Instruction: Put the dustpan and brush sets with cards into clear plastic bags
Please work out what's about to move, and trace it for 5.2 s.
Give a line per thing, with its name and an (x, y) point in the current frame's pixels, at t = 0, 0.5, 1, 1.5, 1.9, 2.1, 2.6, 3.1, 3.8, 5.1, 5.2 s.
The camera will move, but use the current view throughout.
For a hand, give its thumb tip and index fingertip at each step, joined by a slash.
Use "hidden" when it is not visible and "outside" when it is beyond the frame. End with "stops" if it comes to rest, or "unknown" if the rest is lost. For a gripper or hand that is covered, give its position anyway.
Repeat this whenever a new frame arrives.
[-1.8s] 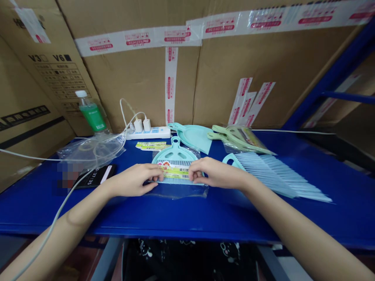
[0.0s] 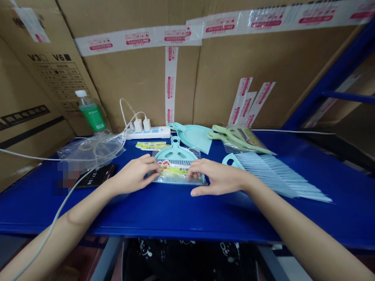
left hand: (159, 173)/(158, 177) (158, 173)/(158, 178) (158, 185)/(156, 183) (157, 182)/(153, 187) (158, 180)/(153, 184) (158, 179)/(155, 184) (160, 176)/(159, 181) (156, 182)/(153, 184) (159, 178)/(154, 183) stops
right hand: (191, 196)/(191, 186) (193, 184)/(193, 187) (192, 189)/(194, 189) (195, 183)/(196, 188) (195, 182)/(196, 186) (195, 183)/(196, 186) (196, 180)/(195, 184) (195, 184)/(196, 186) (197, 181)/(197, 184) (196, 179)/(195, 183) (195, 178)/(193, 182)

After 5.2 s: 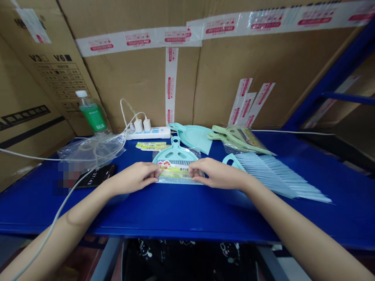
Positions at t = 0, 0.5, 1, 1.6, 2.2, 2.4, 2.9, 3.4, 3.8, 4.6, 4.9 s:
left hand: (158, 179)/(155, 183) (158, 177)/(155, 183) (156, 177)/(156, 182) (156, 178)/(157, 181) (155, 177)/(157, 180) (154, 178)/(157, 179) (151, 177)/(157, 175) stops
right hand: (195, 178)/(193, 182) (196, 178)/(191, 180) (200, 179)/(190, 180) (201, 179)/(191, 180) (200, 178)/(184, 172) (200, 179)/(183, 167) (200, 178)/(184, 172) (201, 178)/(186, 176) (201, 177)/(186, 175) (200, 176)/(188, 177) (200, 176)/(189, 177)

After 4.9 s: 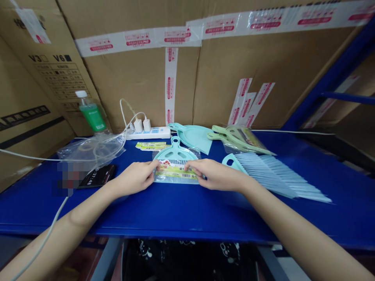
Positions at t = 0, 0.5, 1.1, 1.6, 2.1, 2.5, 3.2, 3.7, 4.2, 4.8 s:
right hand: (200, 176)/(189, 177) (200, 176)/(192, 179) (199, 176)/(191, 179) (199, 176)/(190, 178) (200, 176)/(181, 173) (201, 176)/(182, 176) stops

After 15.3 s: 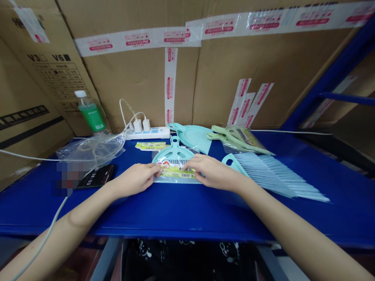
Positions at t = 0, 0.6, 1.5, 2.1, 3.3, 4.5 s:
left hand: (151, 176)/(156, 182) (151, 175)/(156, 182) (151, 175)/(156, 182) (152, 176)/(156, 182) (151, 175)/(156, 181) (151, 172)/(160, 174)

